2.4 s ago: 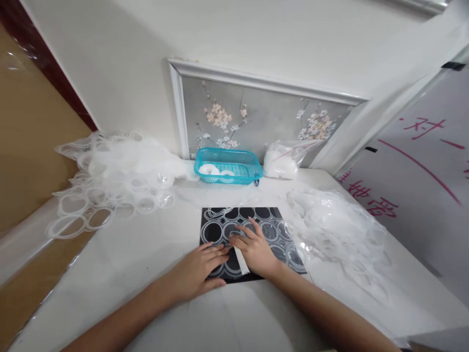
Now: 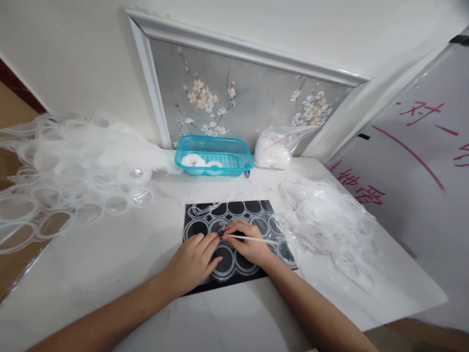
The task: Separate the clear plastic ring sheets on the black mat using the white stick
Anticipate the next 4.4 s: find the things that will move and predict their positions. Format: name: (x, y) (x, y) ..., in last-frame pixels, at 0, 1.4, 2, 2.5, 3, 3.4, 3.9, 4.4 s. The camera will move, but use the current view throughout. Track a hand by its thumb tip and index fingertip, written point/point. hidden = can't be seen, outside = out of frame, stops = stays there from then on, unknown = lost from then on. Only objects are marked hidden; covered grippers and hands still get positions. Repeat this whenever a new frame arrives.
left hand: (221, 255)/(221, 239) (220, 257)/(220, 247) (220, 257)/(220, 247) (221, 257)/(221, 247) (221, 257)/(220, 247) (220, 258)/(220, 247) (223, 264)/(222, 253) (223, 264)/(222, 253)

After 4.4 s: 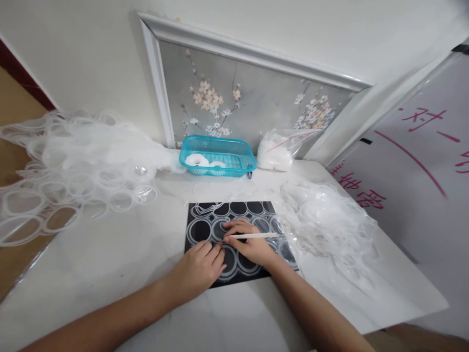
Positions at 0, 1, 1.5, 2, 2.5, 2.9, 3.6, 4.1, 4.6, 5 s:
white stick tool: (252, 236) (269, 228) (263, 253) (289, 228) (268, 228) (267, 228) (263, 256) (341, 213) (299, 215) (287, 225)
left hand: (225, 263)/(224, 252) (234, 268)/(236, 254) (237, 271)/(240, 254) (249, 258)/(248, 250) (250, 263)/(248, 248) (251, 263)/(248, 249) (249, 265)/(248, 249) (244, 267)/(244, 252) (251, 262)/(253, 245) (263, 264)/(263, 245)
right hand: (226, 238)/(224, 239) (249, 234)/(247, 236) (251, 227)/(247, 230) (265, 229)/(262, 230) (249, 232)/(248, 234) (250, 233)/(249, 234) (249, 240)/(243, 242) (313, 204)/(309, 208) (272, 217)/(276, 219) (266, 229)/(265, 229)

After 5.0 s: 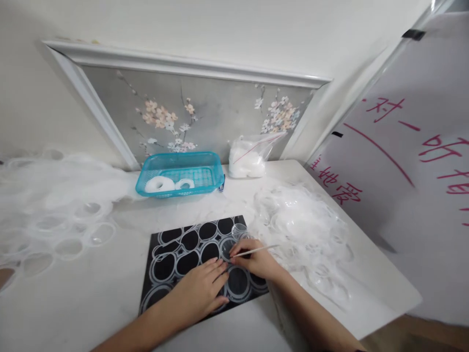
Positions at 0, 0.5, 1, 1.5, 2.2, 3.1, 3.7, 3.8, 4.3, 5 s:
white stick tool: (254, 250) (255, 248) (254, 285) (276, 245) (273, 264) (274, 245) (266, 278) (283, 249) (330, 225) (338, 223)
left hand: (229, 301)/(231, 275) (222, 292)/(230, 274) (225, 295)/(231, 276) (245, 291)/(246, 269) (246, 290)/(247, 264) (247, 289)/(249, 266) (246, 289)/(248, 265) (246, 289)/(248, 266) (242, 252)/(244, 244) (261, 238)/(264, 241)
right hand: (232, 258)/(232, 259) (235, 258)/(235, 259) (236, 261)/(228, 265) (252, 248)/(253, 250) (252, 253)/(248, 253) (252, 248)/(249, 248) (254, 254)/(245, 254) (272, 230)/(268, 228) (301, 217)/(297, 218) (315, 210)/(308, 210)

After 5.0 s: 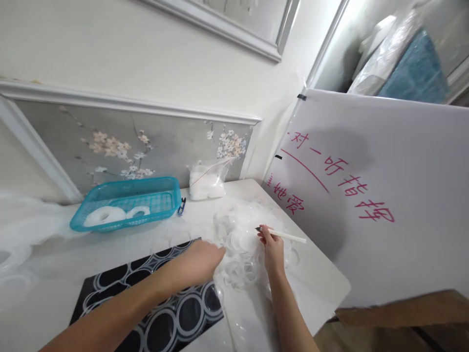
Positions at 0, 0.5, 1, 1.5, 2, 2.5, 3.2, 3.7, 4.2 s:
white stick tool: (281, 235) (287, 241) (225, 261) (247, 254) (236, 264) (271, 222) (244, 268) (207, 283) (185, 290)
clear plastic ring sheet: (152, 299) (152, 299) (152, 299) (152, 299) (152, 299) (152, 299) (152, 299) (153, 317) (148, 308)
left hand: (213, 263)/(216, 265) (184, 284)/(200, 258) outside/(95, 338) outside/(93, 347) outside outside outside (108, 291)/(108, 290) (88, 319)/(97, 301)
right hand: (262, 226)/(260, 226) (274, 226)/(268, 226) (206, 270)/(203, 273) (226, 251)/(226, 251) (223, 273)/(221, 274) (262, 225)/(257, 224) (220, 271)/(222, 267) (180, 298)/(185, 296) (155, 303)/(155, 298)

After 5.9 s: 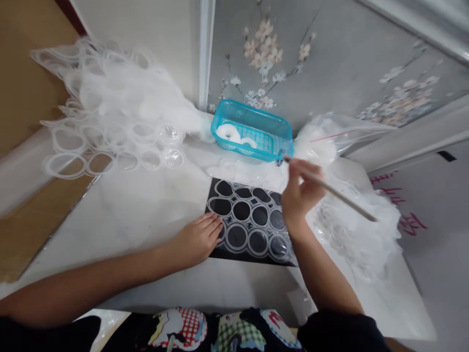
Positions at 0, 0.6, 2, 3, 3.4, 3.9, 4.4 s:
white stick tool: hidden (272, 214) (291, 223) (361, 220) (371, 215) (424, 222) (451, 215)
thin clear plastic ring: hidden hidden hidden hidden hidden (368, 225) (407, 243)
left hand: (222, 238)/(224, 227) (238, 248)/(238, 228) (257, 249)/(257, 229) (271, 241)/(271, 232) (269, 217)/(269, 207) (296, 211)/(297, 206) (348, 212)/(388, 190)

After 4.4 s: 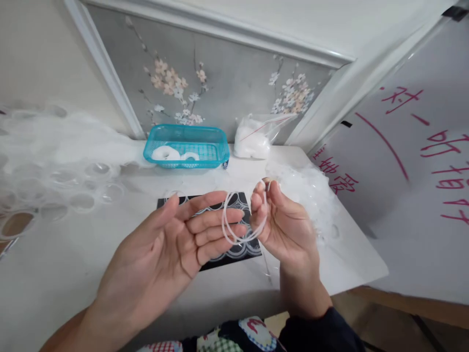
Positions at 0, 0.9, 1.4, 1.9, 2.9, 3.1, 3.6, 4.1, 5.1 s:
white stick tool: (268, 186) (272, 191) (277, 189) (283, 189) (353, 175) (319, 198) (293, 236) (319, 236) (347, 270)
thin clear plastic ring: (244, 217) (231, 219) (231, 221) (231, 222) (303, 207) (297, 215) (274, 248) (285, 260) (299, 279)
thin clear plastic ring: hidden hidden hidden hidden hidden hidden hidden (264, 234) (269, 250)
left hand: (193, 208)/(229, 180) (187, 216)/(201, 194) (191, 224)/(193, 193) (192, 221)/(196, 194) (236, 202)/(239, 197) (246, 216)/(246, 211) (247, 220)/(246, 225) (259, 220)/(255, 223) (257, 235)/(252, 235)
right hand: (267, 181)/(262, 188) (277, 191)/(272, 190) (278, 191)/(275, 191) (280, 191)/(277, 192) (343, 170)/(349, 175) (321, 194)/(322, 197) (283, 233)/(280, 234) (324, 255)/(315, 262) (358, 266)/(350, 273)

